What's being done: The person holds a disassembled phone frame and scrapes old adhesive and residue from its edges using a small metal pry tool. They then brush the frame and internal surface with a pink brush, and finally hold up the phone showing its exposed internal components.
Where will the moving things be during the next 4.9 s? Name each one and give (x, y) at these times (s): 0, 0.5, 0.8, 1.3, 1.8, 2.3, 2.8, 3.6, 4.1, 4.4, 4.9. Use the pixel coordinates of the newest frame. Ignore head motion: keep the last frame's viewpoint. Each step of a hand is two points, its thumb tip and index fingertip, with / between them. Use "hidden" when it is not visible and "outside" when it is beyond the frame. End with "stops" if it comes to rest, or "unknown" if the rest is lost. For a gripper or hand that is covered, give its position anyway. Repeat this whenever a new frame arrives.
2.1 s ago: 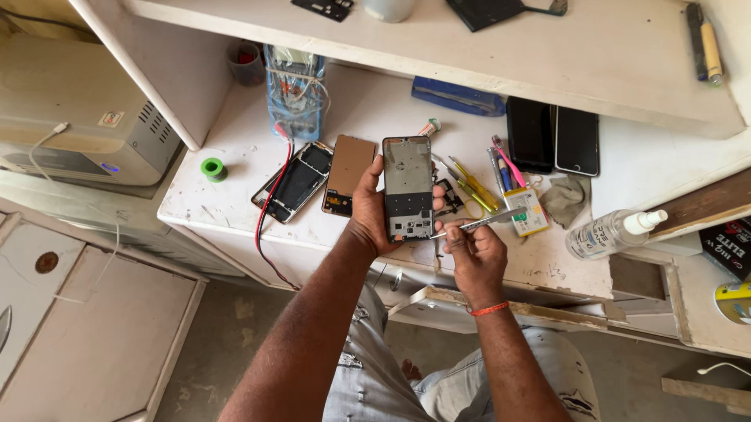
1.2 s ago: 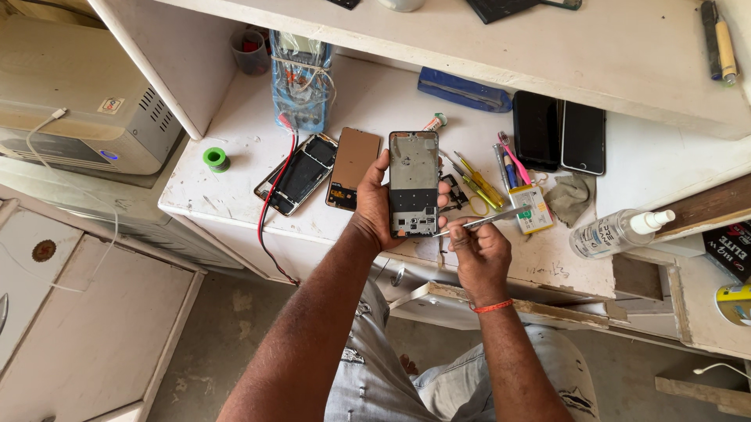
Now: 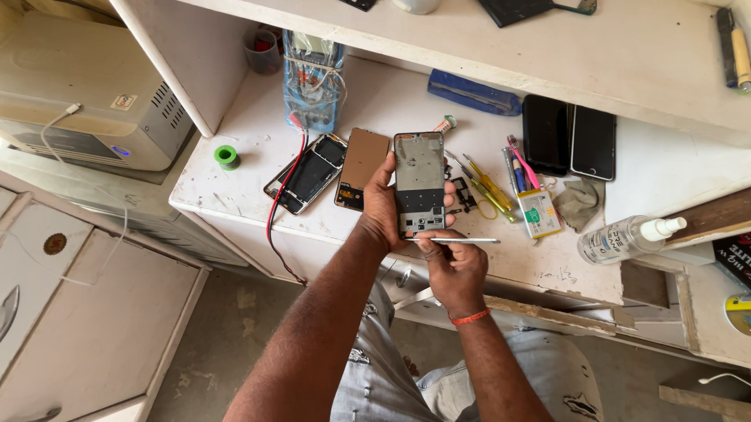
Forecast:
thin metal pry tool: (452, 240) (490, 237) (484, 237) (451, 239) (479, 236) (496, 231) (482, 227) (452, 241) (445, 246) (445, 253) (470, 256)
right hand: (420, 240)/(421, 234) (459, 234)/(461, 232) (455, 234)/(457, 232) (422, 237)/(421, 233) (449, 234)/(450, 230) (461, 233)/(463, 231) (449, 233)/(450, 230) (419, 241)/(422, 234) (414, 246)/(418, 235) (415, 248)/(419, 236) (443, 244)/(447, 234)

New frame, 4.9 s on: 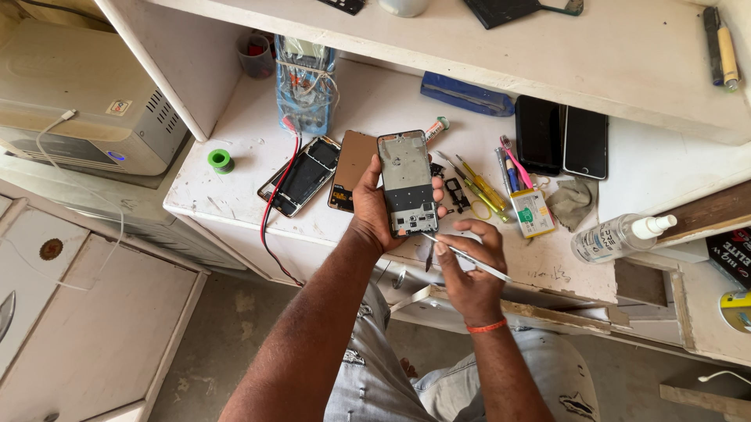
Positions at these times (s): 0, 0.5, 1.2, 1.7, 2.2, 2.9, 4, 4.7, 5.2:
thin metal pry tool: (466, 257) (473, 269) (464, 264) (469, 265) (459, 267) (471, 277) (462, 277) (460, 273) (458, 270)
right hand: (438, 245)/(442, 235) (450, 245)/(453, 236) (452, 242)/(450, 223) (451, 235)/(454, 224) (437, 237)/(442, 237) (451, 245)/(457, 247) (444, 254)/(452, 250) stops

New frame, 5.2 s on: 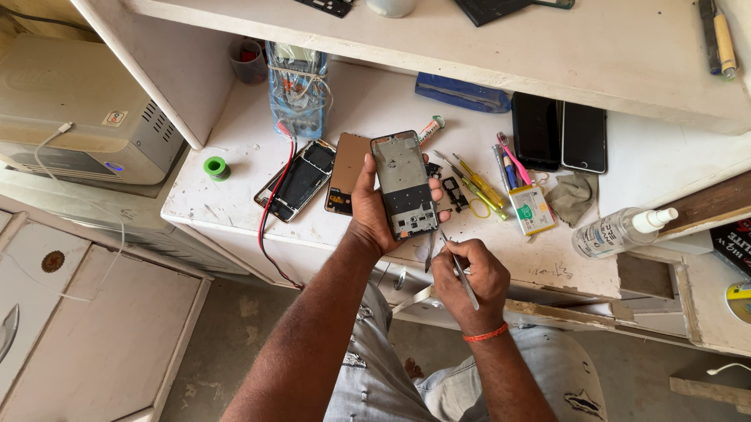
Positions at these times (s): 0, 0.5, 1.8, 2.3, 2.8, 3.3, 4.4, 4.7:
thin metal pry tool: (459, 270) (457, 271) (450, 250) (453, 255) (452, 218) (460, 195) (482, 253) (490, 238)
left hand: (363, 154)/(425, 158) (363, 153)/(426, 159) (367, 153)/(429, 166) (366, 154)/(426, 166) (378, 155)/(432, 171) (383, 154)/(437, 174) (369, 153)/(430, 167) (369, 152)/(430, 168)
right hand: (445, 249)/(453, 248) (445, 252)/(451, 248) (439, 227)/(444, 230) (442, 235)/(447, 234) (441, 195)/(445, 202) (445, 177)/(448, 171) (460, 228)/(469, 221) (470, 219)/(472, 219)

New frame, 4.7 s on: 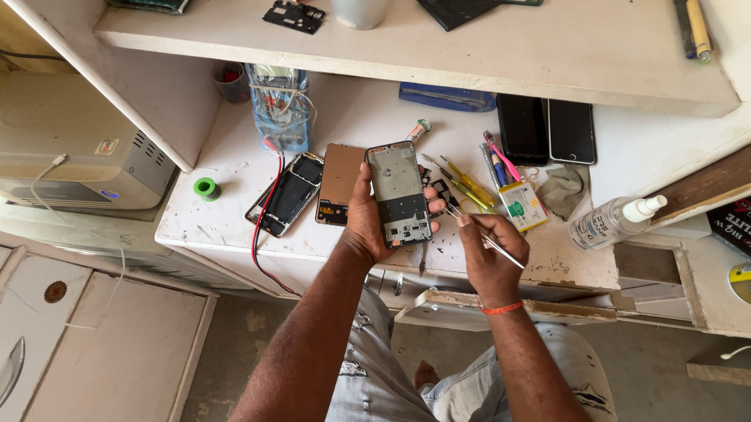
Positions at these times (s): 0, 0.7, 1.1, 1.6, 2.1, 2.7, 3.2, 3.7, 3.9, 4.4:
thin metal pry tool: (486, 237) (484, 250) (475, 251) (473, 244) (479, 238) (475, 228) (467, 231) (430, 249) (435, 266) (430, 272)
right hand: (464, 219)/(467, 219) (458, 235)/(463, 225) (448, 246)/(451, 233) (447, 243)/(448, 235) (449, 238)/(450, 234) (445, 237)/(447, 234) (438, 240)/(438, 236) (404, 251)/(404, 247) (407, 259)/(409, 252) (402, 262)/(407, 257)

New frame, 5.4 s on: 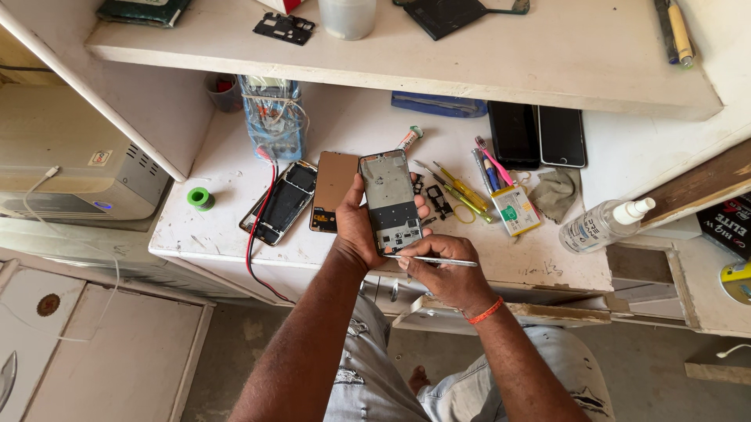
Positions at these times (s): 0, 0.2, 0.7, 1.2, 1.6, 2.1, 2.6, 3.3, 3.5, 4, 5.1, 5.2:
thin metal pry tool: (432, 259) (427, 263) (423, 271) (413, 280) (411, 278) (414, 266) (417, 283) (422, 282) (422, 281) (426, 274) (406, 275) (405, 270)
right hand: (403, 261)/(404, 259) (400, 261)/(398, 258) (395, 263)/(396, 257) (389, 265)/(391, 257) (388, 262)/(390, 254) (389, 253)/(393, 245) (394, 271)/(399, 261) (397, 272)/(395, 262) (398, 272)/(396, 261) (399, 268)/(398, 263) (383, 257)/(386, 246) (383, 254)/(384, 242)

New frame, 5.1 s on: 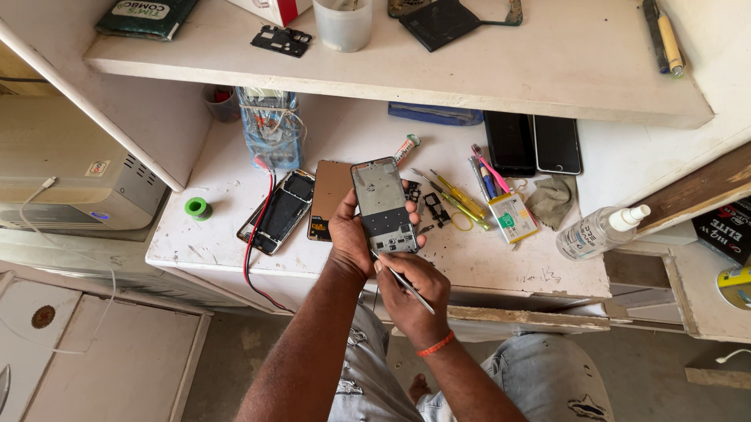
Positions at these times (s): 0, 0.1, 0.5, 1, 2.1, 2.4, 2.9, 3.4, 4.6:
disassembled phone frame: (385, 207) (385, 208) (389, 207) (396, 213) (399, 218) stops
thin metal pry tool: (405, 282) (404, 278) (401, 256) (402, 233) (404, 200) (419, 202) (418, 203) (419, 202) (404, 207)
left hand: (358, 184)/(405, 182) (360, 185)/(405, 183) (365, 188)/(411, 186) (370, 188)/(409, 185) (371, 190)/(410, 208) (374, 191)/(417, 213) (369, 188)/(415, 213) (369, 184)/(412, 201) (367, 184)/(410, 210)
right hand: (381, 265)/(385, 254) (381, 262)/(382, 250) (381, 243)/(382, 232) (383, 220)/(383, 208) (382, 183)/(384, 174) (396, 186)/(400, 177) (396, 184)/(401, 177) (399, 184)/(403, 177) (386, 186)/(388, 181)

